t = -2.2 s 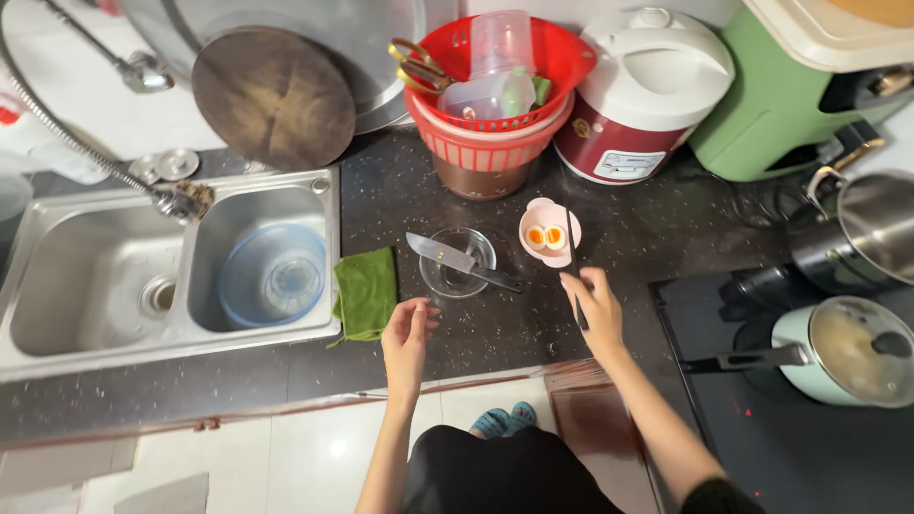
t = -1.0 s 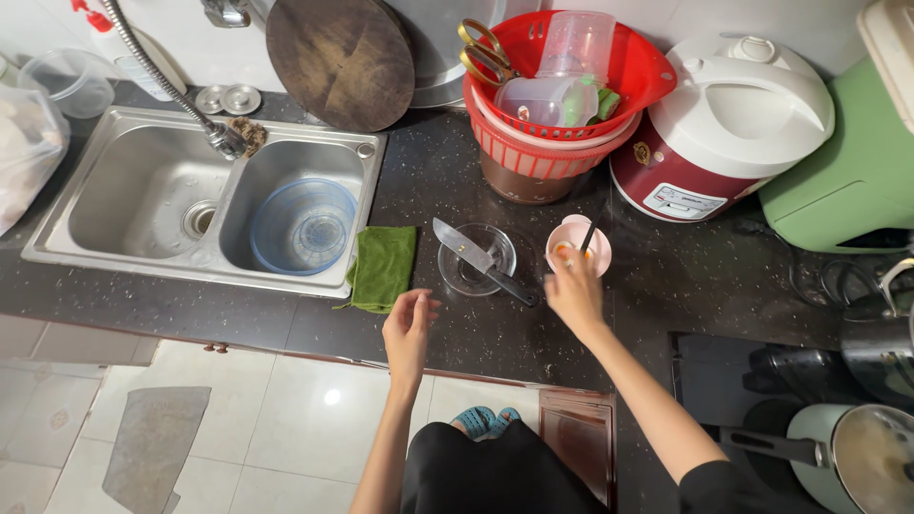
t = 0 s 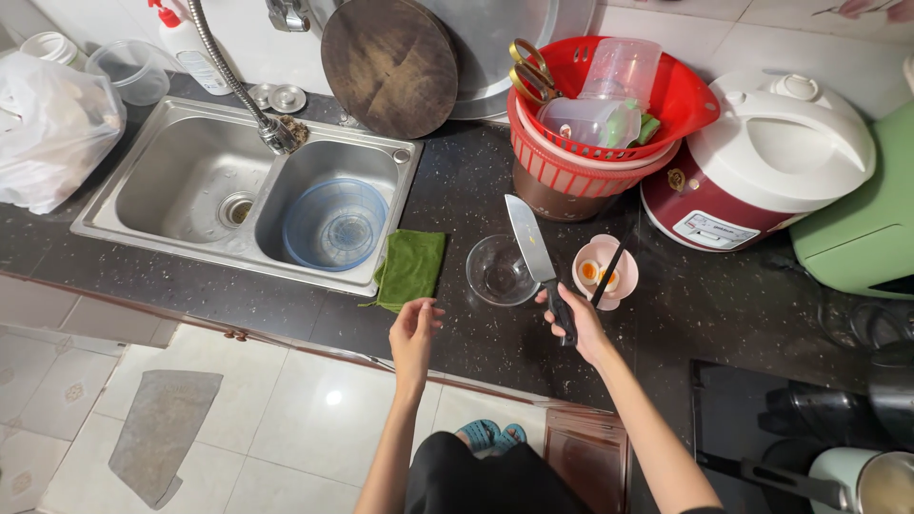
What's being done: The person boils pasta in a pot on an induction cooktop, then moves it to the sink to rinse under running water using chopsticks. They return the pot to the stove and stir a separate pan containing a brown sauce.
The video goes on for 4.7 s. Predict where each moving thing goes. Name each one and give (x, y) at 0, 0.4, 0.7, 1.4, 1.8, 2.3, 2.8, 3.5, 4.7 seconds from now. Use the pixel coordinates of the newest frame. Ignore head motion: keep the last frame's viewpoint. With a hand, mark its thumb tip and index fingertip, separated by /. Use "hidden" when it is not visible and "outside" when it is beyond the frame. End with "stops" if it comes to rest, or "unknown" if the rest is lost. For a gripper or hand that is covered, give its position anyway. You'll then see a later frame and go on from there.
kitchen knife with black handle: (541, 267) (488, 242) (343, 245) (206, 219) (250, 203) (233, 188) (250, 185) (239, 182) hidden
left hand: (426, 304)/(434, 301) (406, 298)/(414, 296) (269, 279)/(282, 276) (78, 252)/(97, 248) (80, 227)/(100, 226) (107, 205)/(125, 206) (17, 146)/(37, 149) (65, 139)/(83, 144) outside
right hand: (562, 286)/(542, 296) (499, 282)/(511, 279) (383, 288)/(397, 279) (229, 254)/(253, 249) (266, 235)/(285, 234) (252, 218)/(272, 219) (249, 196)/(286, 205) (258, 209)/(279, 207) outside

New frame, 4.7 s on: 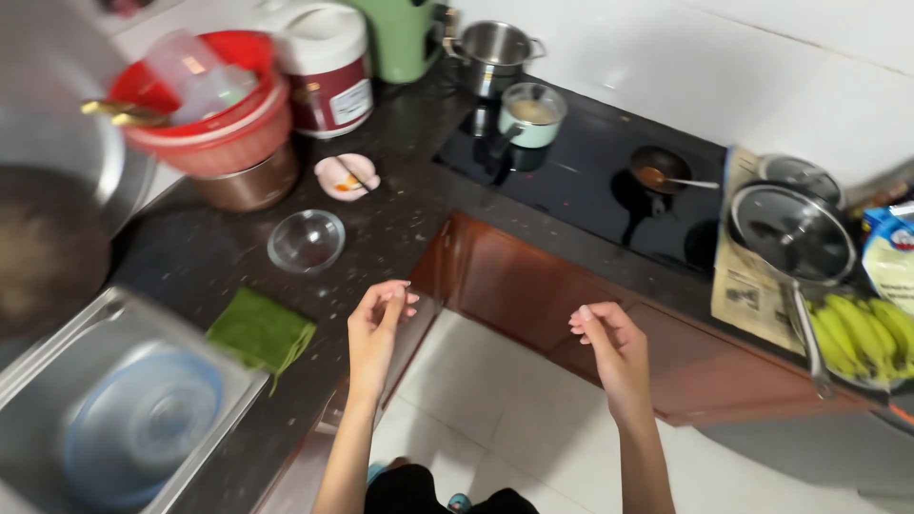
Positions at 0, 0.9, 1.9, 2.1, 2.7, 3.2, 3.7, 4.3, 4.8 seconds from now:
glass pot lid with black knob: (533, 104) (533, 104) (534, 105) (535, 113) (543, 102) (548, 105) (487, 104) (332, 224) (216, 278)
left hand: (399, 293)/(408, 286) (483, 143)/(490, 148) (502, 98)/(506, 103) (495, 92)/(499, 97) (485, 91)/(491, 95) (500, 92)/(505, 96) (438, 139)/(441, 138) (293, 296)/(309, 290) (99, 383)/(135, 377)
right hand: (586, 312)/(575, 318) (541, 168)/(540, 173) (536, 99)/(547, 84) (539, 108)/(549, 97) (542, 93)/(557, 85) (547, 92)/(561, 85) (488, 94)/(492, 75) (332, 217)/(320, 196) (211, 280)/(191, 259)

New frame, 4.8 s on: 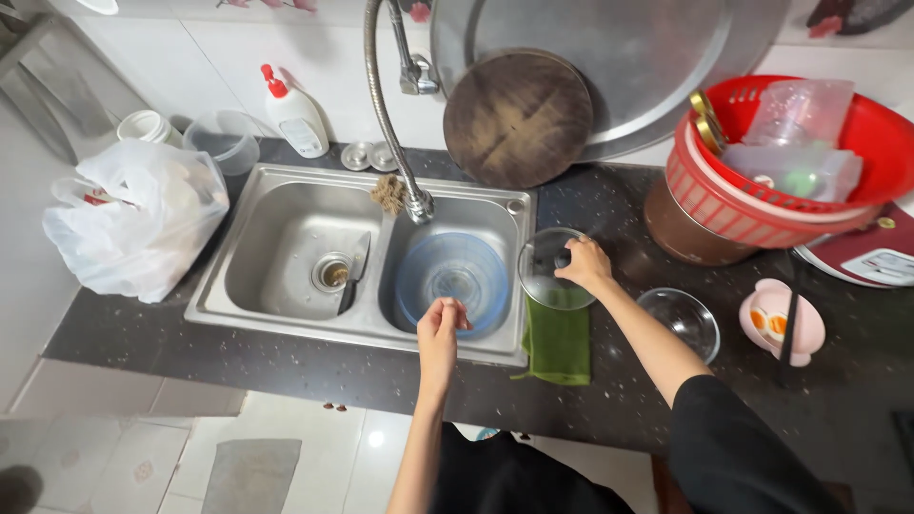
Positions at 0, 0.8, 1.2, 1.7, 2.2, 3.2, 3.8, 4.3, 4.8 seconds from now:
left hand: (451, 298)/(464, 314) (456, 282)/(469, 295) (517, 286)/(529, 301) (739, 384)/(741, 400) outside outside outside outside outside
right hand: (558, 273)/(567, 246) (551, 265)/(567, 243) (612, 286)/(600, 304) (887, 489)/(871, 475) outside outside outside outside outside

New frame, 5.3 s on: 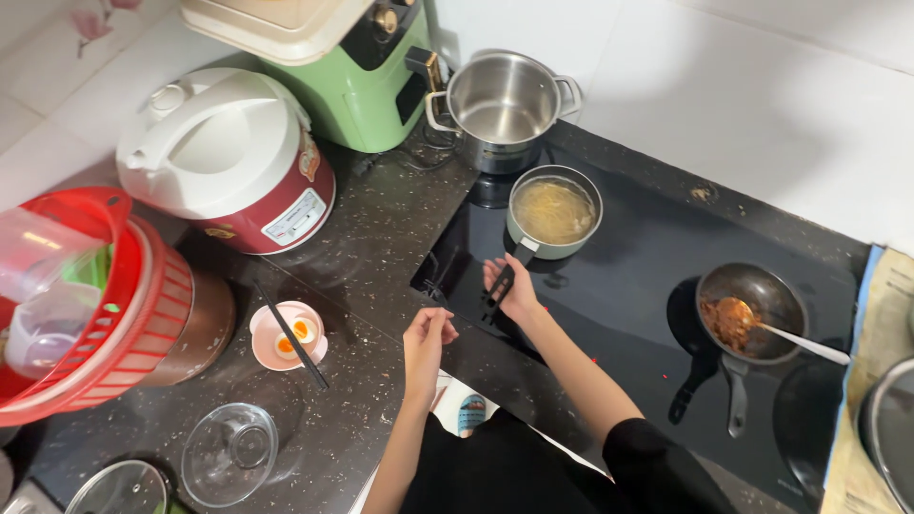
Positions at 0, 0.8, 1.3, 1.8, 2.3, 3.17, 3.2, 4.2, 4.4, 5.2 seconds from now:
mint green saucepan of pasta: (554, 213) (555, 218) (561, 223) (569, 242) (481, 271) outside outside outside outside outside
left hand: (441, 312)/(452, 319) (463, 308)/(472, 315) (426, 293)/(437, 299) (431, 305)/(442, 312) (352, 412)/(367, 409) outside outside outside outside outside
right hand: (507, 254)/(497, 260) (536, 278)/(540, 291) (561, 288)/(574, 302) (586, 320)/(607, 336) (536, 361)/(568, 371) outside outside outside outside outside

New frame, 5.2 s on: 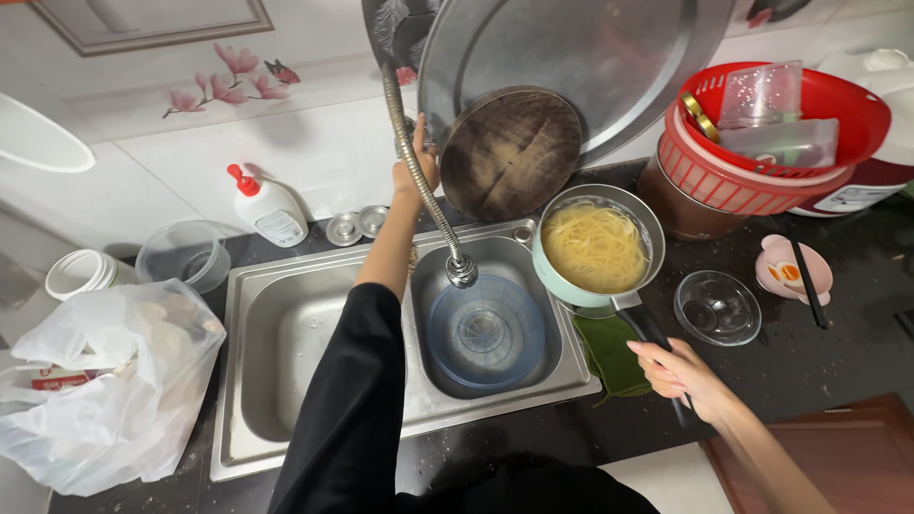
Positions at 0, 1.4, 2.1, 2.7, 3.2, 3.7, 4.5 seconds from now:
mint green saucepan of pasta: (597, 247) (544, 291) (530, 313) (520, 315) (518, 314) stops
flexible metal faucet: (414, 168) (437, 216) (426, 230) (428, 233) stops
left hand: (431, 162)/(433, 156) (466, 261)/(468, 261) (458, 278)/(456, 279) stops
right hand: (636, 344)/(670, 368) (593, 369)/(624, 383) (581, 383)/(609, 391) (574, 380)/(597, 385) stops

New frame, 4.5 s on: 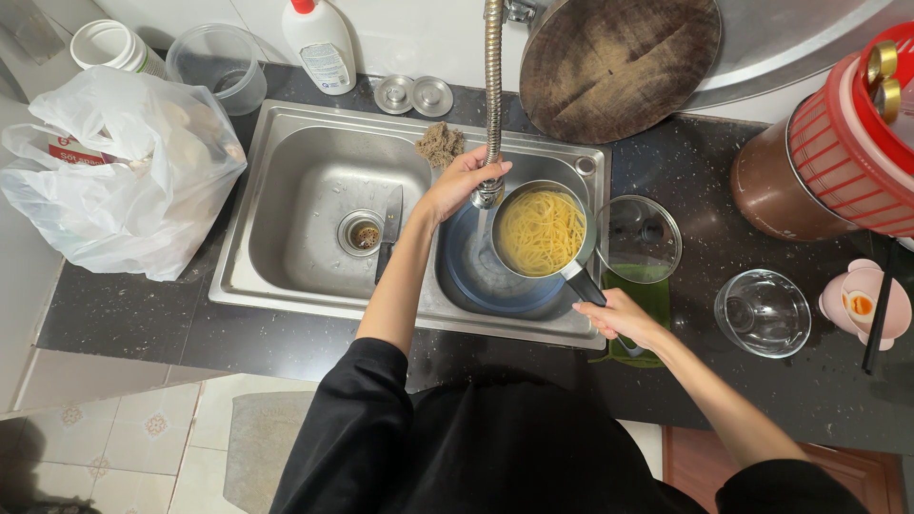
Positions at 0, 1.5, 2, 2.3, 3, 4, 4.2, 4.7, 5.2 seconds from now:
mint green saucepan of pasta: (541, 231) (546, 227) (592, 175) (597, 173) (539, 231) (414, 259) (420, 256) (428, 269) (459, 294)
left hand: (507, 165)/(497, 169) (492, 164)/(497, 153) (436, 204)/(443, 204) (449, 226)/(457, 229) (561, 315)/(555, 328) (445, 330)/(446, 344) (440, 329)/(427, 346) (410, 339)/(381, 328) (613, 334)/(597, 337)
right hand: (578, 307)/(601, 317) (583, 308)/(610, 323) (589, 294)/(603, 310) (592, 296)/(608, 311) (542, 338)/(553, 356) (420, 345)/(425, 359) (411, 347)/(414, 358) (506, 326)/(495, 328) (732, 351)/(719, 345)

